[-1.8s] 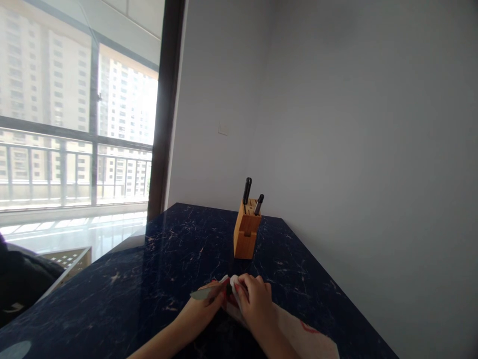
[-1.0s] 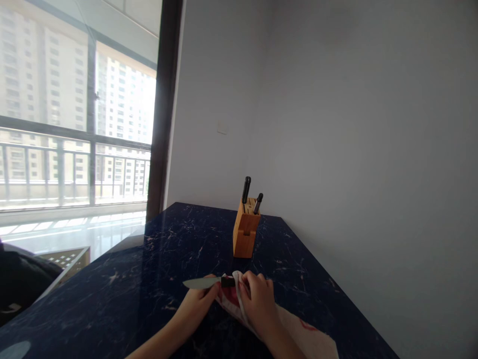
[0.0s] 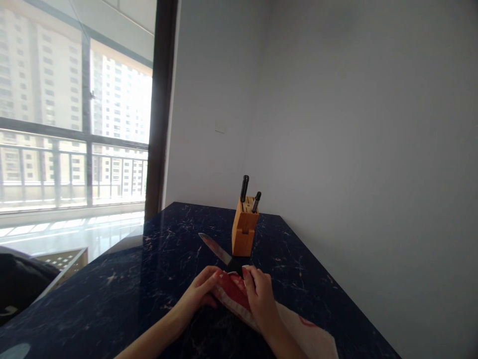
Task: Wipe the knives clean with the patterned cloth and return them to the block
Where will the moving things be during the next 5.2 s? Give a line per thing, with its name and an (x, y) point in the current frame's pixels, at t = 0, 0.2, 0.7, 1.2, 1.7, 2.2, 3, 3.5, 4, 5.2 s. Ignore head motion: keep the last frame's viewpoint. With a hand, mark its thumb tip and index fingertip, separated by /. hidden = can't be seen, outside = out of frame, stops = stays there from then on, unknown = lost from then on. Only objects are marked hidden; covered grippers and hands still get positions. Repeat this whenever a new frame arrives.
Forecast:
black-handled kitchen knife: (224, 256) (215, 267) (214, 275) (212, 278) (209, 279) (208, 278) (214, 271) (281, 229) (285, 204) (261, 197)
white cloth with red pattern: (276, 318) (277, 319) (280, 321) (279, 321) (279, 322) (275, 321) (268, 315) (249, 300) (243, 295) (262, 313)
left hand: (219, 270)/(223, 273) (214, 264)/(221, 255) (211, 263)/(217, 268) (223, 278)/(222, 291) (216, 273)/(217, 284) (211, 266)/(215, 275) (204, 259)/(212, 260) (211, 264)/(216, 264) (208, 263)/(213, 270) (214, 280)/(217, 277)
right hand: (246, 271)/(240, 275) (242, 273)/(238, 279) (248, 279)/(248, 279) (231, 292)/(225, 292) (231, 298)/(221, 297) (229, 301)/(218, 303) (231, 288)/(233, 264) (296, 232)/(296, 230) (300, 196)/(300, 197) (310, 319)/(315, 319)

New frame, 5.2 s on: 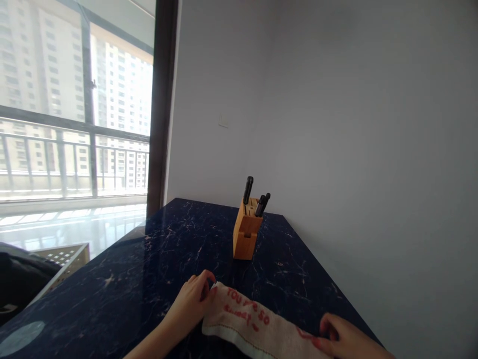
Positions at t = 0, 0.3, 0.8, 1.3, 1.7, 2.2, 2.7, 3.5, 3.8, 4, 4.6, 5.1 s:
black-handled kitchen knife: (266, 200) (266, 200) (266, 200) (266, 200) (266, 200) (266, 200) (265, 201) (307, 208) stops
white cloth with red pattern: (263, 325) (264, 326) (256, 301) (246, 303) (230, 303) (227, 297) (228, 297) (230, 297) (230, 297) (230, 297) (226, 299) (273, 274)
wooden knife block with knives: (246, 232) (246, 232) (246, 232) (246, 232) (246, 232) (246, 232) (246, 230) (279, 235) stops
left hand: (214, 289)/(216, 284) (214, 294)/(219, 279) (211, 284)/(220, 279) (218, 305)/(232, 294) (190, 290)/(202, 292) (197, 290)/(214, 285) (198, 292)/(216, 289) (206, 284)/(213, 273) (209, 284)/(215, 274) (212, 285)/(216, 281) (202, 289)/(207, 272) (212, 291)/(216, 280)
right hand: (314, 335)/(319, 333) (317, 333)/(320, 331) (298, 285)/(298, 270) (260, 266)/(256, 247) (213, 277)/(213, 257) (255, 252)/(257, 240) (238, 235)/(263, 225) (276, 242)/(298, 234) (270, 273)/(274, 261) (257, 285)/(255, 278) (247, 302)/(252, 294) (291, 274)/(291, 268)

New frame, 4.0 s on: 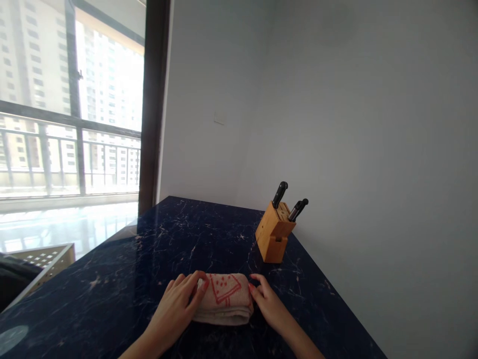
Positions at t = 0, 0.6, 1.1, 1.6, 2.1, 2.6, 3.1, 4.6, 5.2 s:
white cloth with red pattern: (223, 297) (219, 300) (268, 272) (276, 270) stops
left hand: (205, 286)/(210, 281) (195, 289)/(201, 271) (205, 292)/(210, 280) (212, 307)/(220, 286) (214, 314)/(225, 287) (218, 326)/(232, 295) (218, 329)/(232, 297) unknown
right hand: (251, 284)/(249, 277) (241, 302)/(246, 293) (285, 272)/(285, 266) (296, 267)/(296, 259) (257, 292)/(248, 275) (239, 319)/(238, 285) (240, 319)/(238, 286) unknown

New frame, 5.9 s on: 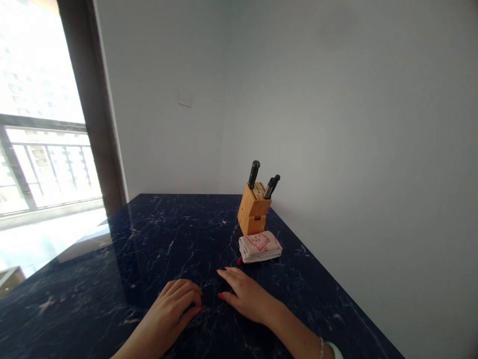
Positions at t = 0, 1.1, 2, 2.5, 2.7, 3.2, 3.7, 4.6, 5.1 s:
black-handled kitchen knife: (275, 182) (275, 182) (275, 182) (275, 183) (275, 183) (250, 181) (196, 180) (154, 182) (140, 181)
wooden knife block with knives: (254, 209) (254, 209) (254, 209) (252, 210) (251, 211) (225, 215) (175, 221) (149, 227) hidden
left hand: (201, 308)/(202, 306) (201, 308)/(201, 309) (200, 306)/(201, 309) (198, 304)/(200, 308) (195, 301)/(198, 304) (194, 302)/(190, 309) (189, 306)/(181, 320) (190, 306)/(183, 318) (187, 307)/(189, 308)

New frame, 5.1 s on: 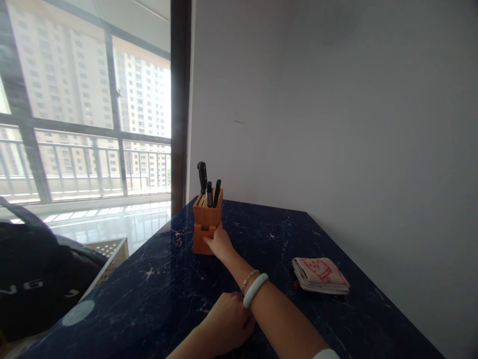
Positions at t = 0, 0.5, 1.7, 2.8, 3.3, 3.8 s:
black-handled kitchen knife: (219, 188) (209, 186) stops
white cloth with red pattern: (320, 275) (320, 275) (318, 273) (195, 264) (194, 261) (188, 263)
left hand: (252, 317)/(252, 318) (249, 310)/(244, 318) (253, 313)/(243, 325) unknown

